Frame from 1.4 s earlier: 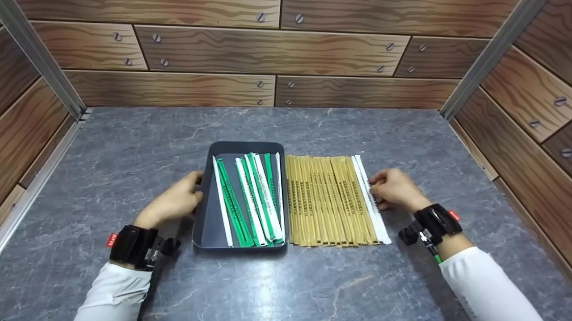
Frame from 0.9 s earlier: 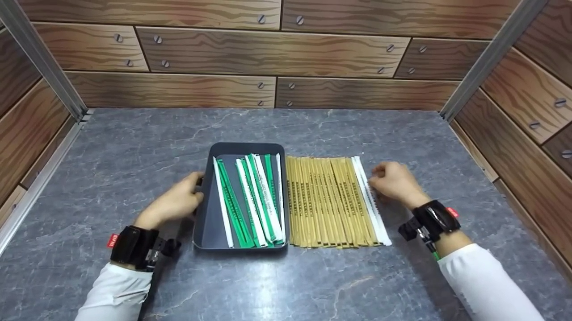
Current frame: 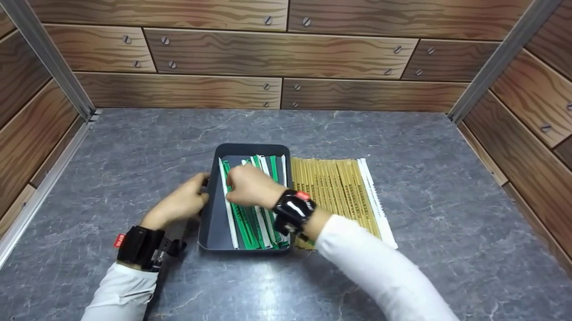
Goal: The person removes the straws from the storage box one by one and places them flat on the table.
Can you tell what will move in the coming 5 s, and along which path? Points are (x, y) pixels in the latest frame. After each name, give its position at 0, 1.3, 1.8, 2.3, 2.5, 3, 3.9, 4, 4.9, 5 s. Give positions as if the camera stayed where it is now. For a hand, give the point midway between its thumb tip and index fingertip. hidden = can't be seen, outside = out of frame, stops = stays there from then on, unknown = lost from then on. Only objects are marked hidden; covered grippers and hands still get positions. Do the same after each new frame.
white paper-wrapped straw: (228, 203) (226, 194) (276, 169) (373, 170) (385, 177) (391, 198) (383, 202) (383, 202) hidden hidden
right hand: (244, 200) (241, 205) (284, 175) (375, 170) (388, 177) (394, 200) (386, 200) (387, 200) (332, 171) (312, 170)

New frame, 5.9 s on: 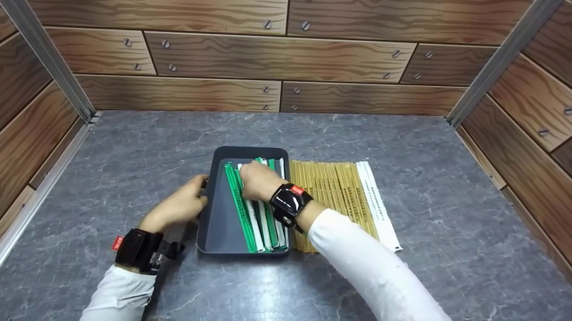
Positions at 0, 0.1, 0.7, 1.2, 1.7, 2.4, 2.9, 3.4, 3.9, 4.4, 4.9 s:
white paper-wrapped straw: (250, 209) (251, 209) (249, 204) (259, 178) (349, 169) (392, 202) (388, 203) stops
right hand: (261, 192) (259, 192) (258, 193) (266, 169) (353, 161) (391, 192) (389, 194) (388, 195) (387, 191) (317, 167) (277, 187)

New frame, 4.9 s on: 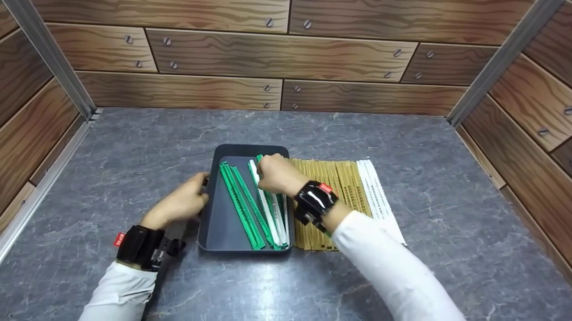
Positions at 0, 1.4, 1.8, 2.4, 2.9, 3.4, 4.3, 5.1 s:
white paper-wrapped straw: (265, 203) (277, 162) (345, 162) (397, 197) (393, 201) (391, 203) hidden (392, 204)
right hand: (278, 185) (283, 158) (349, 154) (395, 187) (393, 192) (392, 194) (312, 161) (275, 187)

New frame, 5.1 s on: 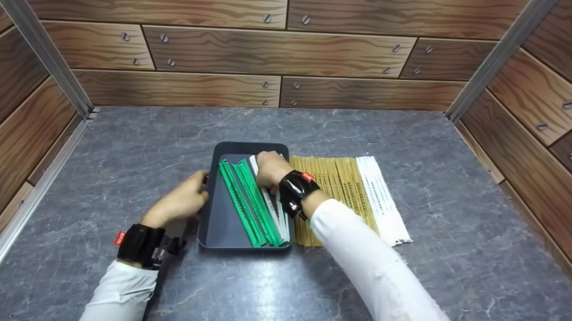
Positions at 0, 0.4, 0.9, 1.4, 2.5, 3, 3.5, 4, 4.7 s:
white paper-wrapped straw: (269, 200) (269, 198) (271, 185) (322, 168) (398, 198) stops
right hand: (274, 184) (275, 184) (277, 172) (326, 160) (395, 189) (397, 191) (396, 191) (365, 164) (282, 179)

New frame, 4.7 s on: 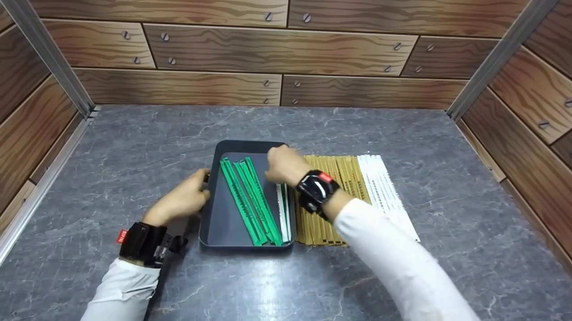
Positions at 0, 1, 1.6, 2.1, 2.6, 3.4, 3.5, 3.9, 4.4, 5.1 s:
white paper-wrapped straw: (281, 199) (275, 195) (289, 165) (371, 164) (408, 191) (405, 198) stops
right hand: (283, 178) (279, 182) (296, 147) (373, 146) (404, 173) (402, 185) (402, 185) (401, 185) (399, 173) (291, 163)

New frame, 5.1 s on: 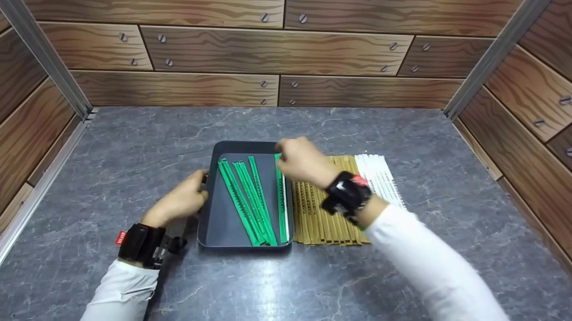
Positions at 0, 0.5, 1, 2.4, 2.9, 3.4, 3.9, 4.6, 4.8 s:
white paper-wrapped straw: (285, 198) (285, 198) (278, 200) (271, 183) (322, 161) (400, 180) (405, 195) stops
right hand: (288, 164) (274, 188) (279, 180) (277, 172) (331, 148) (398, 166) (403, 181) stops

